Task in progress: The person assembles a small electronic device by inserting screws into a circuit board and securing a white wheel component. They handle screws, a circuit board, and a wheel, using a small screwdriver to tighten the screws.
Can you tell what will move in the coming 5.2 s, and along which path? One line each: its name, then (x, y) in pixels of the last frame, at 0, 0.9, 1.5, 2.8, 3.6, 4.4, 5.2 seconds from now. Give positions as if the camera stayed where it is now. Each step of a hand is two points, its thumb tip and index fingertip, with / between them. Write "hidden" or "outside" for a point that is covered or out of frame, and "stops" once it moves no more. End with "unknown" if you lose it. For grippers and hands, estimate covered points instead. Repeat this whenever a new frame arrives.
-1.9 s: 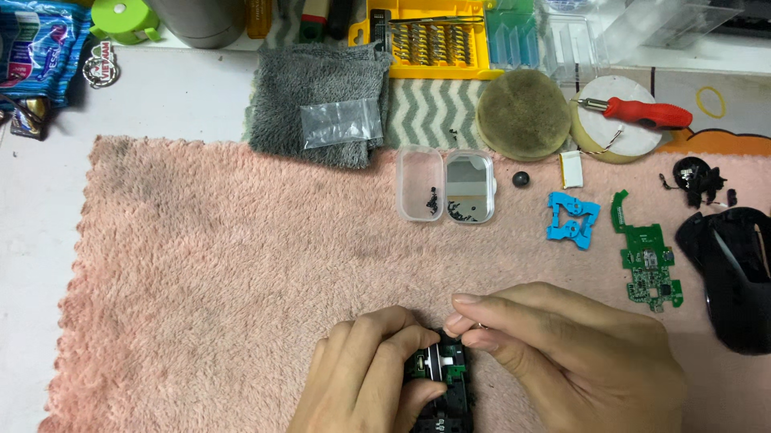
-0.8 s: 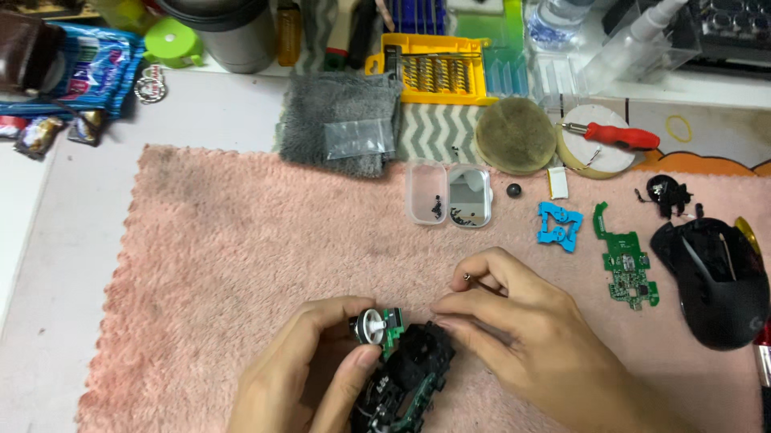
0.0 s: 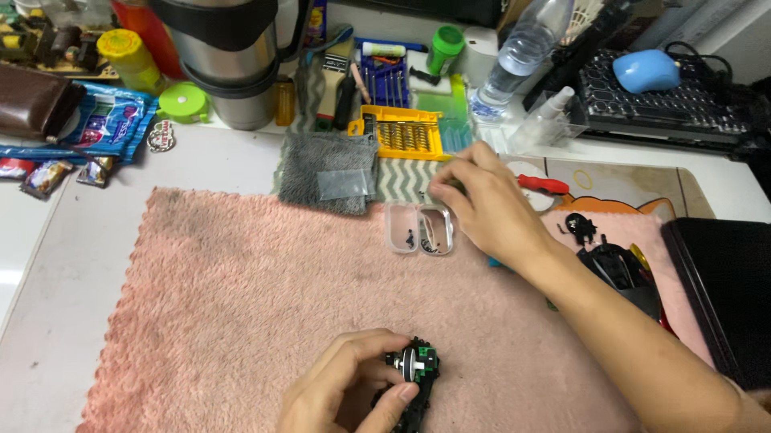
black mouse inner chassis: (412, 397) (401, 414) (406, 431) (409, 426) (409, 427) (411, 428) (411, 418)
white scroll wheel with black rim: (410, 363) (419, 352) (425, 371) (402, 360) (404, 359) (405, 360) (397, 351)
small green switch circuit board: (425, 362) (406, 351) (407, 369) (413, 359) (416, 359) (417, 359) (407, 348)
left hand: (415, 384)/(407, 347) (414, 393)/(386, 316) (419, 399)/(382, 322) (393, 381)/(389, 345) (396, 383)/(391, 347) (395, 380)/(392, 344) (388, 373)/(384, 334)
right hand: (433, 188)/(434, 188) (423, 373)/(405, 335) (435, 388)/(423, 361) (466, 373)/(439, 373) (463, 377)/(434, 382) (460, 380)/(433, 389) (456, 384)/(433, 382)

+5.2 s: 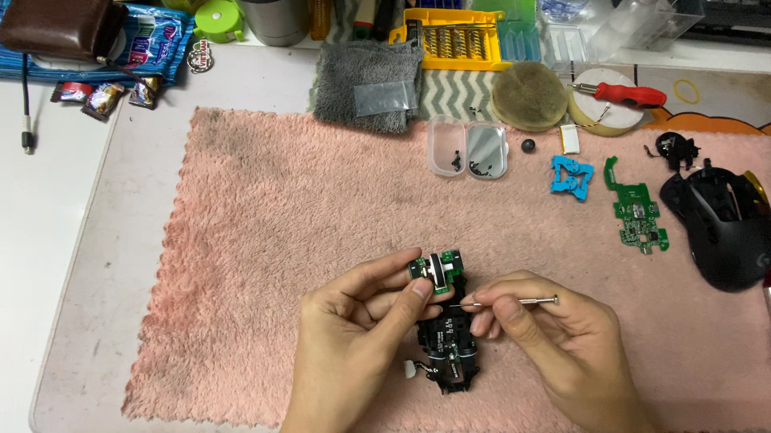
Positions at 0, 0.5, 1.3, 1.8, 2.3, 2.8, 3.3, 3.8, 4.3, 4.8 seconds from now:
white scroll wheel with black rim: (436, 271) (421, 257) (448, 278) (456, 284) (464, 286) (586, 207) (562, 210) stops
small green switch circuit board: (447, 268) (432, 260) (433, 277) (440, 280) (441, 277) (447, 274) (457, 281) (587, 255) (644, 271) (635, 284)
small silver screwdriver: (512, 302) (558, 289) (480, 286) (481, 291) (499, 287) (520, 284) (542, 281) (541, 283) stops
left hand: (425, 291)/(423, 255) (413, 279)/(408, 241) (437, 298)/(436, 258) (440, 300)/(440, 265) (440, 299)/(439, 265) (432, 293)/(422, 259) (439, 302)/(436, 266) (432, 302)/(428, 269) (395, 291)/(390, 263) (424, 410)/(410, 281)
right hand: (501, 307)/(474, 304) (567, 277)/(525, 304) (452, 301)/(436, 257) (454, 304)/(450, 271) (461, 308)/(456, 263) (576, 228)/(579, 189) (505, 298)/(495, 256) (611, 260)/(594, 235) (670, 279)/(665, 243) (522, 296)/(497, 282)

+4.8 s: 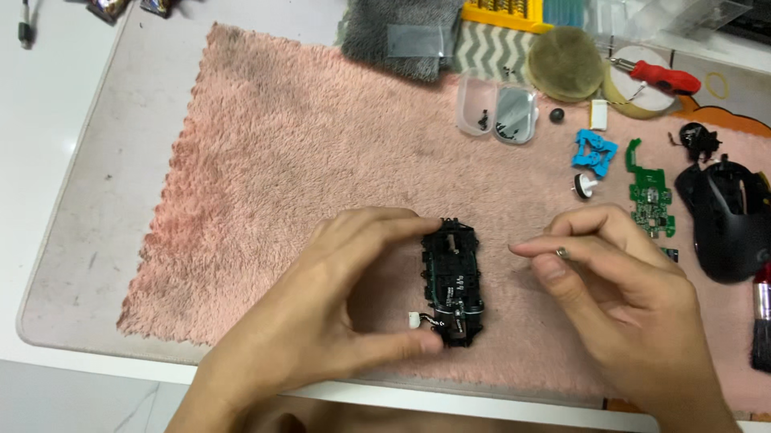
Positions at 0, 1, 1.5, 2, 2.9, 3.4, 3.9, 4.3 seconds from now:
small silver screwdriver: (561, 253) (523, 304) (526, 312) (500, 301) (532, 295) (506, 296) (509, 295) (500, 295)
left hand: (438, 351)/(437, 227) (482, 348)/(458, 256) (481, 346)/(455, 257) (478, 351)/(456, 261) stops
right hand: (541, 258)/(516, 243) (500, 306)/(507, 287) (501, 307)/(495, 302) (500, 312)/(516, 291) (519, 296)/(559, 252) (505, 297)/(513, 270) (512, 296)/(515, 272) (496, 295)/(496, 267)

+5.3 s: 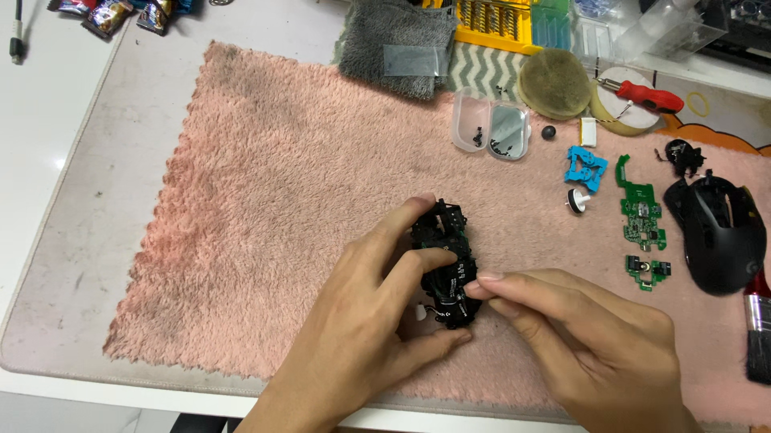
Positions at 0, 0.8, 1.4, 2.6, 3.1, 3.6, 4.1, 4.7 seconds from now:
black mouse inner chassis: (446, 265) (444, 265) (442, 259) (378, 214) (371, 221) (360, 225) (487, 281) (531, 309)
small silver screwdriver: (494, 296) (492, 293) (520, 292) hidden hidden hidden (632, 292) (635, 304)
left hand: (469, 332)/(450, 258) (466, 335)/(450, 258) (468, 332)/(446, 248) (409, 282)/(370, 194) (371, 240)/(366, 210) (336, 233)/(349, 218) (480, 344)/(482, 229) (524, 386)/(499, 229)
right hand: (494, 303)/(483, 281) (491, 300)/(487, 274) (527, 291)/(542, 267) (503, 273)/(500, 265) (507, 76)/(508, 86) (612, 142)/(578, 129) (616, 306)/(617, 278) (661, 300)/(629, 298)

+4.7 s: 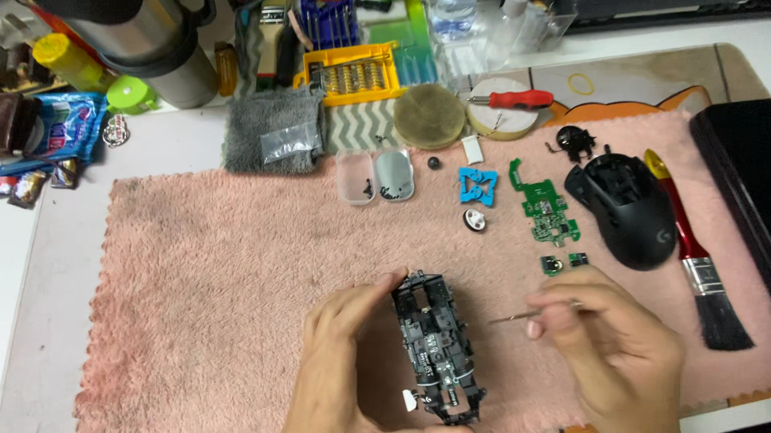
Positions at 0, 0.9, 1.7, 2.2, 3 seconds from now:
black mouse inner chassis: (435, 346) (418, 350) (436, 358) (436, 372) (421, 368)
small silver screwdriver: (534, 314) (535, 333) (485, 368) (532, 387) (533, 386)
left hand: (442, 428)/(391, 276) outside/(372, 291) (453, 406)/(412, 326) (447, 421)/(369, 267) outside/(387, 267)
right hand: (551, 305)/(531, 307) (521, 341)/(493, 333) (468, 381)/(464, 365) (480, 388)/(470, 362) (522, 392)/(525, 377)

